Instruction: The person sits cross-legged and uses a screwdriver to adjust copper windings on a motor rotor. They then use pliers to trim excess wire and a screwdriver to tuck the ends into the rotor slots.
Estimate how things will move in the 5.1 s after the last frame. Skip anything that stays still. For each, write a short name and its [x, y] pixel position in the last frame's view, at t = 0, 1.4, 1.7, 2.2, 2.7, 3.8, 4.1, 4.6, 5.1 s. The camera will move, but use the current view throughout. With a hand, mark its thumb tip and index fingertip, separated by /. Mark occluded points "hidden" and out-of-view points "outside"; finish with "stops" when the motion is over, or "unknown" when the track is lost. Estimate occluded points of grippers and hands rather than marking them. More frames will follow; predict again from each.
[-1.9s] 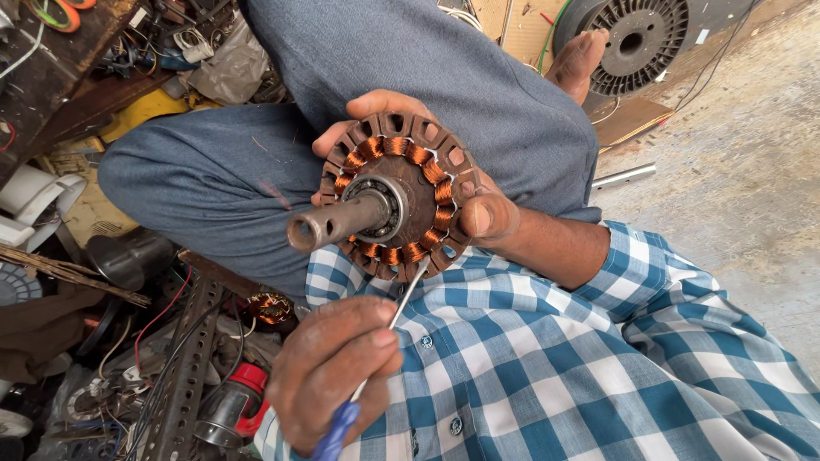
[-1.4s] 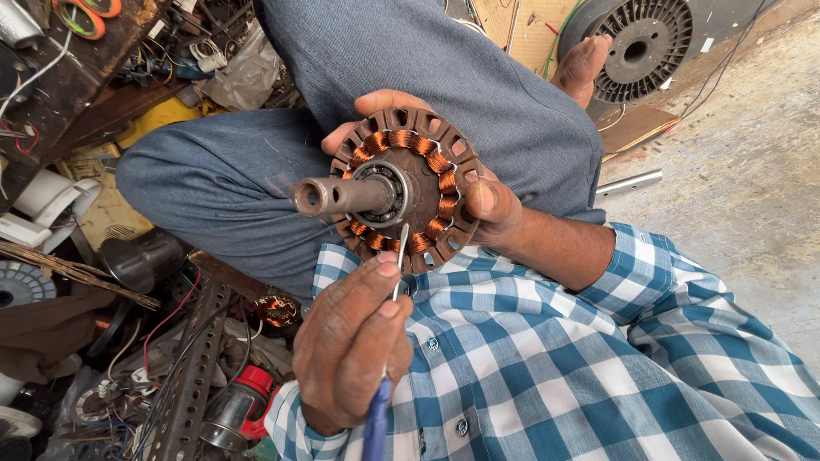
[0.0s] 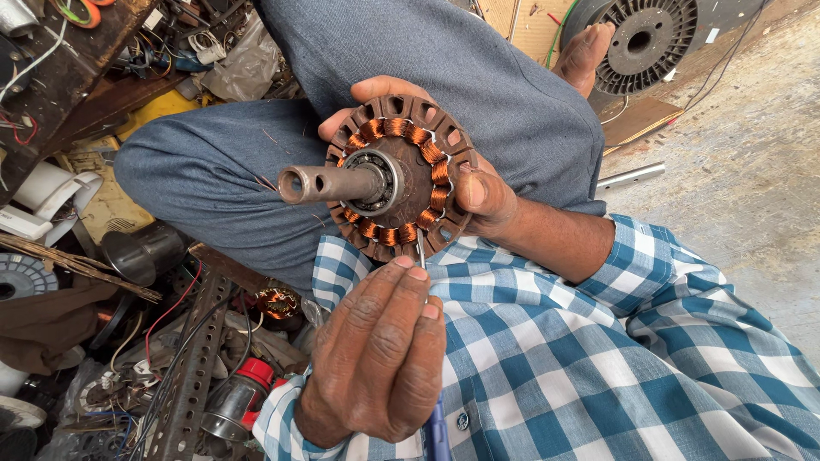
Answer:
motor rotor with copper windings: [395, 179] [392, 176] [394, 175] [395, 167] [395, 166] [411, 176] [418, 182] [444, 188] [444, 183]
blue-handled screwdriver: [433, 407] [386, 384] [288, 393] [378, 261] [373, 264] [414, 293] [414, 298] [515, 326] [479, 324]
left hand: [440, 304]/[433, 302] [406, 300]/[396, 305] [343, 293]/[335, 278] [418, 228]/[394, 212] [413, 223]/[390, 213] [467, 279]/[430, 229] [464, 277]/[435, 237] [493, 285]/[463, 268] [494, 271]/[459, 254]
right hand: [473, 194]/[370, 91] [472, 183]/[367, 85] [473, 179]/[368, 88] [478, 176]/[364, 84] [478, 175]/[363, 82] [490, 181]/[371, 91] [511, 180]/[365, 111] [534, 177]/[366, 127] [543, 146]/[367, 112]

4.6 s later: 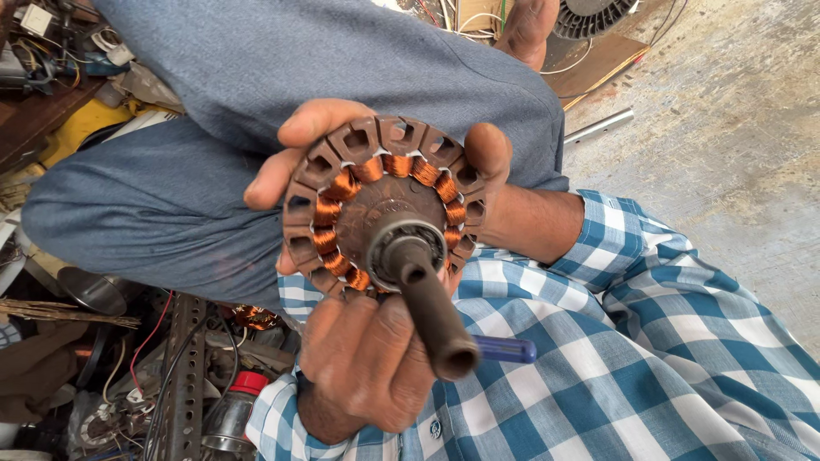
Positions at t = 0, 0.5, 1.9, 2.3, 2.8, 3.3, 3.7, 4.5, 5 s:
motor rotor with copper windings: [387, 218] [384, 216] [361, 186] [358, 189] [351, 185] [344, 192] [328, 188] [309, 176] [268, 181]
blue-handled screwdriver: [484, 347] [444, 357] [311, 421] [345, 436] outside [326, 419] [239, 396] [294, 382] [220, 320]
left hand: [457, 305]/[424, 290] [456, 292]/[416, 282] [389, 357]/[357, 359] [404, 351]/[378, 365] [442, 355]/[435, 368] [377, 329]/[353, 348] [312, 319]/[273, 334] [308, 337]/[266, 324] [225, 315]/[199, 312]
right hand: [478, 207]/[280, 173] [483, 172]/[277, 155] [462, 91]/[285, 95] [457, 113]/[287, 95] [450, 109]/[272, 94] [436, 137]/[272, 86] [435, 133]/[268, 79] [425, 132]/[274, 62] [377, 78]/[203, 106]

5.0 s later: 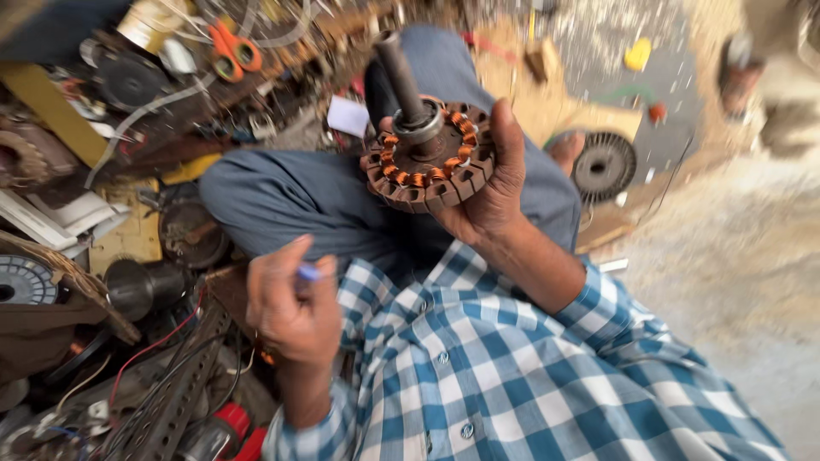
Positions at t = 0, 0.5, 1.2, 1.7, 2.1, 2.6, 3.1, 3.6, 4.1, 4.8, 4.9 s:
motor rotor with copper windings: [427, 151] [364, 109] [364, 124] [358, 126] [356, 130] [354, 126] [359, 122] [360, 124] [358, 130] [352, 138] [352, 137]
blue-handled screwdriver: [307, 275] [333, 285] [359, 295] stops
thin copper wire strand: hidden hidden hidden hidden hidden hidden [325, 169] [381, 191] [332, 195] [286, 184] [281, 183]
left hand: [327, 259]/[312, 249] [376, 262]/[352, 242] [352, 229]/[354, 224] [371, 240]/[306, 220] [327, 185]/[319, 175] [368, 162]/[313, 161] [331, 187]/[308, 183] [411, 226]/[398, 225] [343, 222]/[316, 227] [309, 210]/[295, 209] [262, 195]/[251, 200]
right hand: [515, 102]/[412, 106] [440, 47]/[333, 69] [441, 73]/[337, 93] [426, 83]/[345, 88] [424, 85]/[349, 98] [435, 77]/[356, 93] [427, 84]/[360, 87] [426, 88]/[366, 95] [420, 94]/[355, 91] [406, 98]/[352, 97] [407, 101]/[351, 97]

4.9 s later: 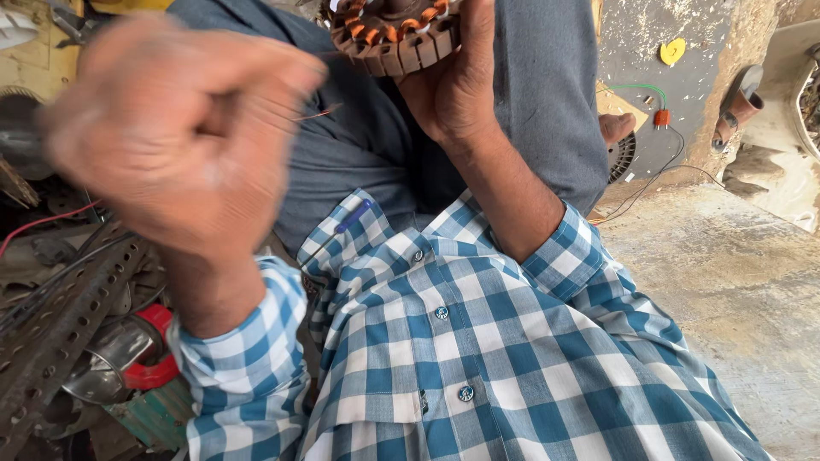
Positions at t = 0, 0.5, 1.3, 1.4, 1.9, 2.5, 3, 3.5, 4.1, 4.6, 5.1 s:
motor rotor with copper windings: [397, 28] [390, 38] [408, 31] [404, 34] [394, 20] [381, 128] [397, 140] [397, 121] [408, 149] [426, 157] [426, 164]
thin copper wire strand: [328, 54] [302, 27] [280, 142] [278, 154] hidden hidden hidden hidden hidden hidden hidden
left hand: [297, 63]/[278, 66] [250, 2]/[213, 22] [341, 210]/[323, 219] [298, 176]/[254, 166] [378, 57]/[346, 18] [338, 75]/[331, 81] [326, 89]/[327, 90] [362, 98]/[353, 72] [381, 114]/[377, 98] [411, 140]/[413, 131] [408, 176]/[406, 157]
right hand: [490, 3]/outside [472, 13]/outside [515, 4]/outside [507, 10]/outside [492, 12]/[384, 8] [388, 102]/[409, 35] [434, 66]/[384, 77] [432, 69]/[393, 76] [428, 85]/[377, 105] [451, 110]/[385, 134] [456, 122]/[389, 134]

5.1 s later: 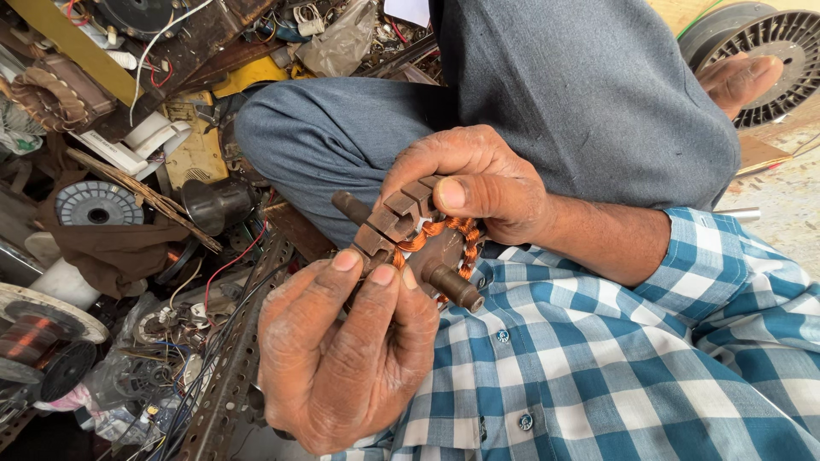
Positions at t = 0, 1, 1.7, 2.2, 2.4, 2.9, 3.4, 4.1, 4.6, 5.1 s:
motor rotor with copper windings: [422, 246] [413, 168] [417, 170] [410, 180] [410, 180] [408, 177] [409, 177] [413, 193] [408, 190] [407, 196]
blue-handled screwdriver: hidden hidden [288, 289] [333, 331] [352, 320] [362, 309] [335, 284] [237, 140] [251, 189] [262, 214]
left hand: [400, 267]/[381, 265] [413, 290]/[409, 270] [340, 276]/[335, 270] [374, 231]/[373, 234] [386, 234]/[381, 227] [392, 244]/[384, 222] [383, 203]/[368, 202] [338, 142]/[327, 148] [355, 173]/[333, 183] [356, 192]/[342, 191]
right hand: [448, 192]/[395, 208] [443, 77]/[412, 99] [446, 81]/[408, 95] [434, 94]/[396, 116] [437, 93]/[399, 118] [436, 91]/[399, 115] [433, 93]/[394, 113] [429, 113]/[399, 131] [425, 118]/[396, 127] [419, 133]/[390, 136]

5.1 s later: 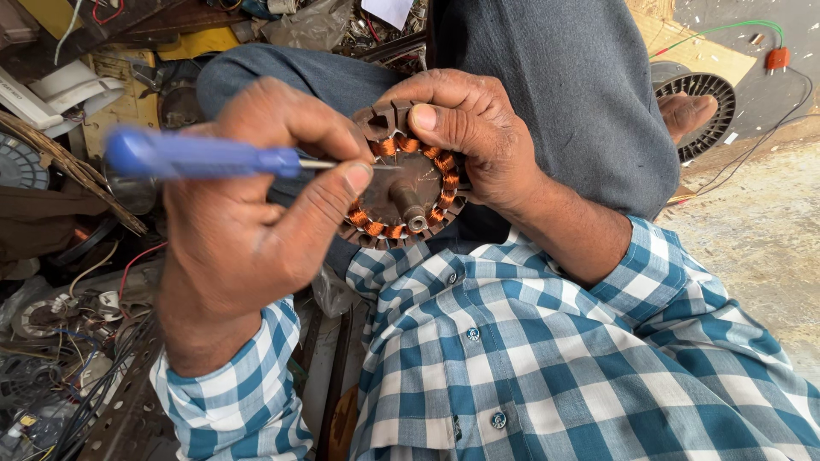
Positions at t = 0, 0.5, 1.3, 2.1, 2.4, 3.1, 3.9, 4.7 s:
motor rotor with copper windings: [398, 179] [397, 172] [401, 161] [401, 159] [400, 159] [400, 158] [393, 172] [366, 192]
blue-handled screwdriver: [269, 161] [285, 226] [311, 276] [310, 264] [305, 267] [306, 259] [231, 155] [275, 199]
left hand: [364, 159]/[349, 155] [358, 177]/[343, 180] [373, 188]/[352, 207] [375, 186]/[347, 194] [379, 191]/[347, 195] [373, 188]/[347, 191] [310, 160]/[304, 154] [318, 209]/[325, 198]
right hand: [422, 114]/[386, 115] [424, 106]/[392, 113] [434, 87]/[397, 98] [436, 86]/[395, 97] [433, 87]/[395, 99] [434, 87]/[393, 98] [419, 107]/[388, 113] [395, 180]/[361, 111]

